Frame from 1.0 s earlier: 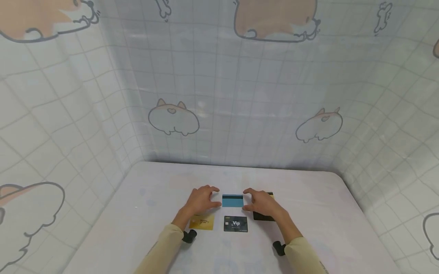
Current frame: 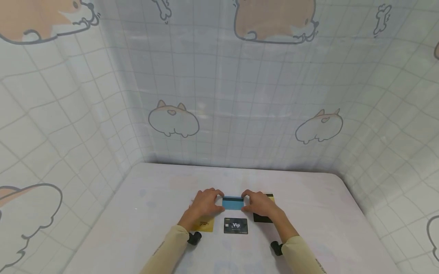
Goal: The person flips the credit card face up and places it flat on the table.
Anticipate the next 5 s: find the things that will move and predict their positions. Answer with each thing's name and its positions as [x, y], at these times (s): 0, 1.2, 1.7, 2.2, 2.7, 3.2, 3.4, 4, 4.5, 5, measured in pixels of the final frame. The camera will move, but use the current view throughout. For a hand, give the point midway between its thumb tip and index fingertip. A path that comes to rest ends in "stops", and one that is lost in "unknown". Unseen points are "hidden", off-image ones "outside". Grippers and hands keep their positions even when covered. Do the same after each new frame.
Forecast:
right hand: [236, 205] [235, 201] [230, 198] [225, 200] [225, 203] [225, 208] [226, 210] [238, 210] [239, 208] [240, 205]

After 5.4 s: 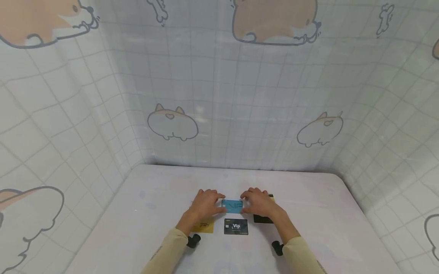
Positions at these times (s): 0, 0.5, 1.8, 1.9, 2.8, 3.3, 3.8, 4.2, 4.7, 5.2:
blue credit card: [232, 206] [226, 213] stops
plain black credit card: [262, 219] [262, 219] [262, 219] [262, 219] [266, 225] [265, 225] [268, 227] [266, 226] [265, 224] [263, 227]
left hand: [219, 206] [232, 208] [246, 231] [247, 232] [249, 232] [251, 232] [253, 234] [251, 235] [250, 239] [250, 248]
right hand: [236, 207] [244, 209] [268, 233] [268, 233] [269, 233] [268, 232] [269, 236] [267, 236] [265, 233] [258, 239]

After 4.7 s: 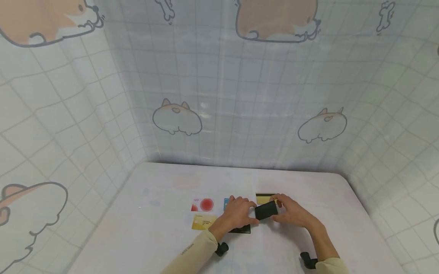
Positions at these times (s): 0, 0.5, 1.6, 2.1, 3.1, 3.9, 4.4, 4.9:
plain black credit card: [266, 210] [263, 214] [268, 215] [269, 215] [267, 220] [265, 227] [265, 228] [265, 225]
left hand: [252, 217] [252, 224] [251, 219] [254, 218] [252, 223] [249, 230] [249, 230] [249, 225]
right hand: [266, 211] [259, 215] [257, 218] [259, 218] [267, 225] [265, 232] [264, 233] [265, 223]

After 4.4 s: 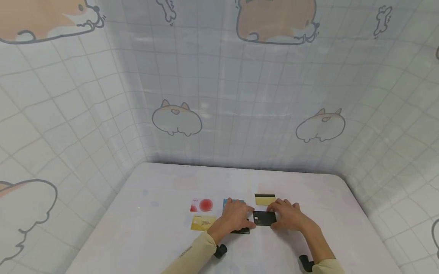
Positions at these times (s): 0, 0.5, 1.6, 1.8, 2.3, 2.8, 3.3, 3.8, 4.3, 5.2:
gold card with black stripe: [265, 199] [265, 199] [265, 199] [265, 199] [264, 193] [264, 194] [264, 196] [262, 196] [263, 190] [263, 191]
left hand: [250, 221] [250, 217] [250, 201] [250, 200] [249, 197] [250, 197] [250, 199] [248, 198] [248, 197] [253, 196]
right hand: [264, 223] [264, 214] [269, 201] [269, 199] [268, 196] [268, 198] [268, 199] [266, 196] [264, 191] [257, 190]

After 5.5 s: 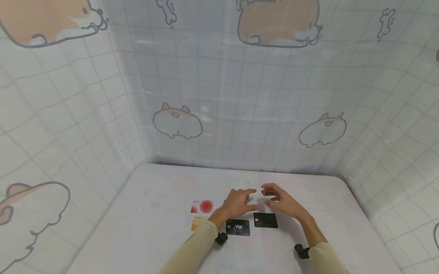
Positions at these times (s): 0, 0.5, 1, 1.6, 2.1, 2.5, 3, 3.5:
gold card with black stripe: [264, 197] [265, 197] [265, 199] [265, 202] [263, 206] stops
right hand: [258, 195] [257, 200] [256, 201] [260, 204] [262, 210] [262, 210] [262, 208] [261, 205]

